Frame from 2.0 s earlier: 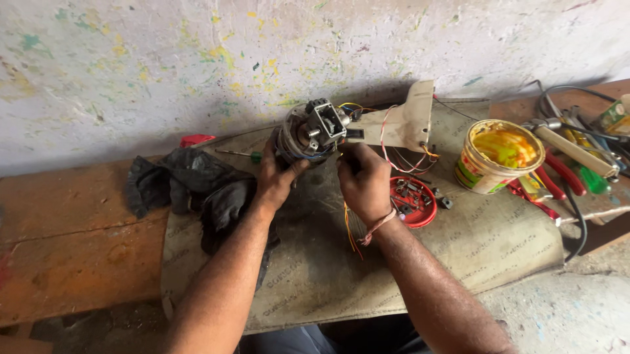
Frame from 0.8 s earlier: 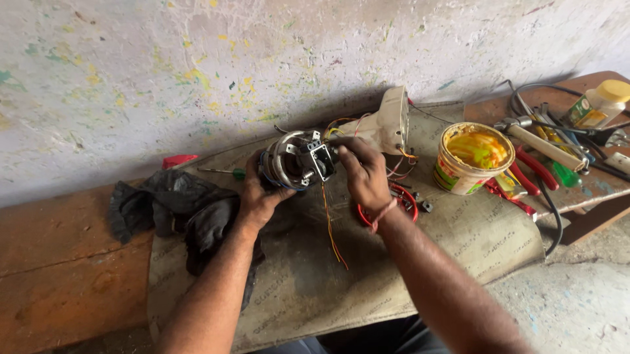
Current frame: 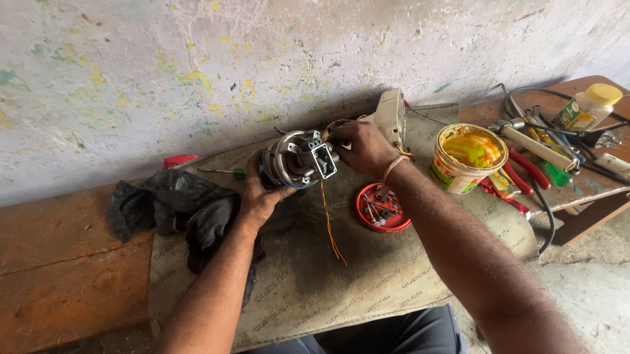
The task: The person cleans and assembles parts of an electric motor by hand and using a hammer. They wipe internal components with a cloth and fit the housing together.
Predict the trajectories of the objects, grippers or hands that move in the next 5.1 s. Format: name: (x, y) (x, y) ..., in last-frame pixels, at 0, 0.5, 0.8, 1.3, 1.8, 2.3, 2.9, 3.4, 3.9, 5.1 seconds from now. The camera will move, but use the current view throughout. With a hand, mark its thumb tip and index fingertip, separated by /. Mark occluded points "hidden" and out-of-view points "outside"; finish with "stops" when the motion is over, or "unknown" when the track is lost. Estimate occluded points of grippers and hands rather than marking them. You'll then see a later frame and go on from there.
cream plastic fan stand: (388, 116) (388, 116) (388, 116) (388, 116) (388, 116) (388, 116) (388, 116) (388, 116) (388, 116) (364, 135)
right hand: (335, 148)/(328, 141) (334, 142)/(330, 133) (334, 143)/(331, 135) (334, 140)/(335, 131) (337, 180)/(345, 175) (326, 195)/(329, 191) (355, 221)/(357, 219) (338, 261)/(340, 256) (304, 279)/(302, 264) (291, 205)/(321, 144)

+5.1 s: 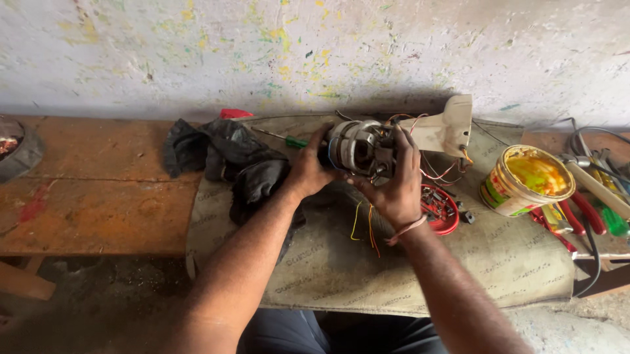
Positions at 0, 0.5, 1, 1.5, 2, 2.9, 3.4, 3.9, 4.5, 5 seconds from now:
metal electric fan motor with wires: (360, 149) (362, 160) (365, 163) (363, 163) (364, 164) (359, 161) (359, 161) (352, 157) (349, 151) (350, 148)
cream plastic fan stand: (442, 130) (446, 134) (448, 133) (448, 138) stops
left hand: (349, 176)/(330, 122) (351, 189)/(335, 122) (349, 192)/(340, 126) (351, 192)/(339, 124) (337, 183)/(332, 120) (354, 257)/(347, 256) (346, 175)/(325, 129) (340, 165)/(322, 128) (334, 155)/(320, 126) (330, 152)/(321, 126)
right hand: (347, 180)/(398, 127) (359, 191)/(396, 146) (358, 195)/(397, 148) (358, 196)/(391, 150) (353, 200)/(389, 148) (349, 201)/(383, 148) (349, 198)/(389, 144) (340, 194)/(381, 140) (338, 184)/(374, 133) (336, 186)/(374, 133)

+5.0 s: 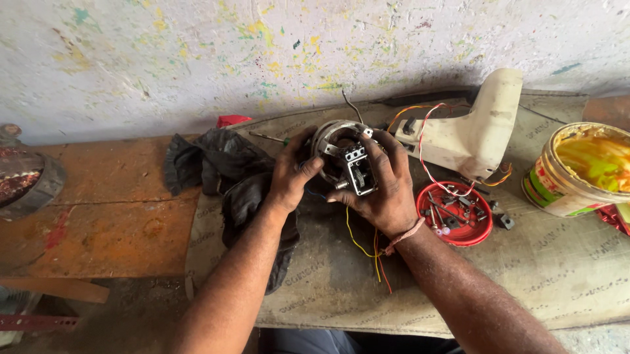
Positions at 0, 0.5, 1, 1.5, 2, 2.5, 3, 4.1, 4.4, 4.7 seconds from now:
left hand: (321, 161)/(315, 129) (320, 156)/(315, 128) (320, 156)/(316, 128) (320, 158)/(314, 128) (319, 157)/(314, 129) (318, 157)/(312, 129) (318, 158)/(313, 130) (326, 168)/(313, 126) (327, 174)/(314, 124) (333, 188)/(314, 124)
right hand: (329, 202)/(365, 137) (328, 200)/(363, 136) (328, 200)/(362, 135) (331, 203)/(382, 128) (391, 155)/(392, 135) (408, 141)/(409, 136) (338, 200)/(368, 141) (344, 192)/(358, 139) (345, 191)/(365, 132) (343, 192)/(366, 135)

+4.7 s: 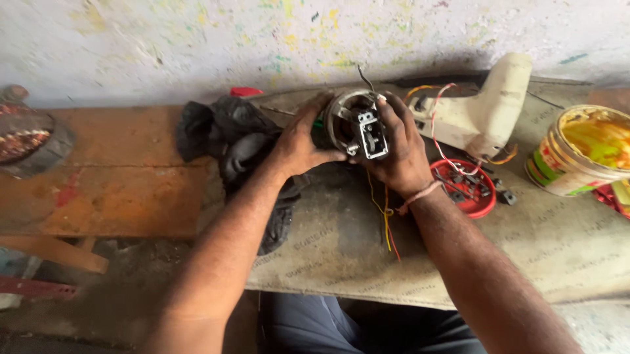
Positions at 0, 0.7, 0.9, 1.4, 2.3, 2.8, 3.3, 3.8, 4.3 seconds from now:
metal electric fan motor with wires: (355, 123) (355, 121) (352, 122) (354, 113) (347, 102) (348, 104) (349, 107) (347, 106) (347, 112)
cream plastic fan stand: (484, 114) (484, 114) (484, 114) (484, 114) (469, 74) (461, 62) (461, 62) (461, 62) (421, 99)
left hand: (340, 158)/(326, 94) (345, 155)/(330, 90) (351, 156)/(335, 93) (352, 147)/(329, 89) (361, 140)/(329, 95) stops
right hand: (351, 160)/(380, 100) (348, 156)/(372, 100) (351, 157)/(370, 100) (361, 144)/(383, 91) (342, 50)/(348, 44) (341, 54)/(349, 52) (342, 57)/(350, 55) (339, 56)/(347, 53) (344, 68)/(328, 54)

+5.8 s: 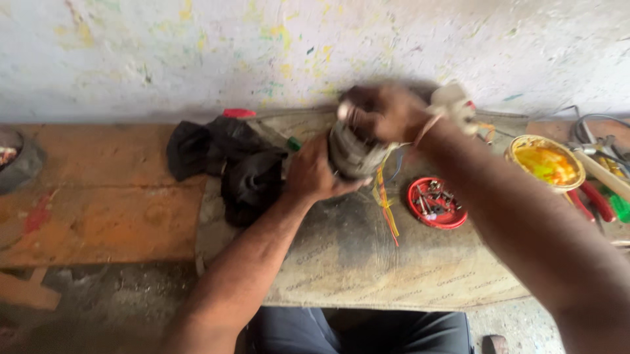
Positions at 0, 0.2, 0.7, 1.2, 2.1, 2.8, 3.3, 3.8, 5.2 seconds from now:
metal electric fan motor with wires: (357, 146) (359, 154) (368, 158) (366, 159) (364, 157) (360, 143) (364, 147) (366, 149) (369, 152)
cream plastic fan stand: (451, 106) (451, 112) (445, 125) (452, 127) (452, 125) (447, 123) (446, 125) (451, 124) (458, 126)
hammer with pale handle: hidden hidden (612, 179) (612, 179) (612, 179) (624, 169) outside (445, 183) (438, 150)
left hand: (365, 183)/(337, 131) (365, 184)/(334, 132) (355, 190)/(337, 133) (351, 191)/(338, 131) (356, 188)/(344, 132) (352, 179)/(343, 124) (355, 186)/(354, 136) (353, 185)/(348, 135) (354, 189)/(353, 143)
right hand: (349, 115)/(347, 100) (350, 111)/(346, 83) (385, 185)/(403, 133) (377, 190)/(392, 130) (379, 195)/(407, 129) unknown

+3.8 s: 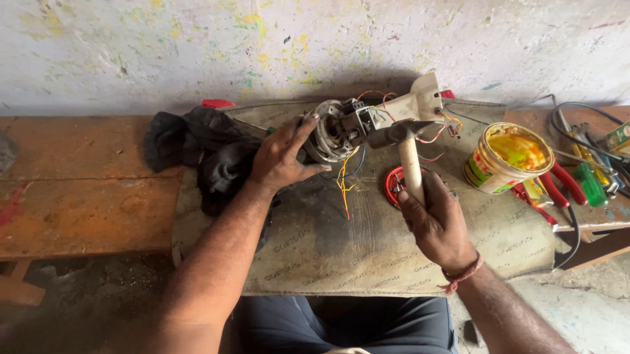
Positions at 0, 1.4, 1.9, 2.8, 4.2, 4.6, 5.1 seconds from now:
cream plastic fan stand: (415, 102) (423, 104) (420, 101) (413, 103) (412, 99) (419, 104) (417, 89)
hammer with pale handle: (409, 162) (400, 129) (401, 120) (410, 165) (414, 155) (398, 141) (421, 134)
right hand: (402, 194)/(405, 187) (399, 156)/(403, 161) (398, 149)/(401, 153) (408, 193)/(405, 187) (405, 189)/(406, 183) (393, 173)/(397, 167) (413, 165)/(411, 169)

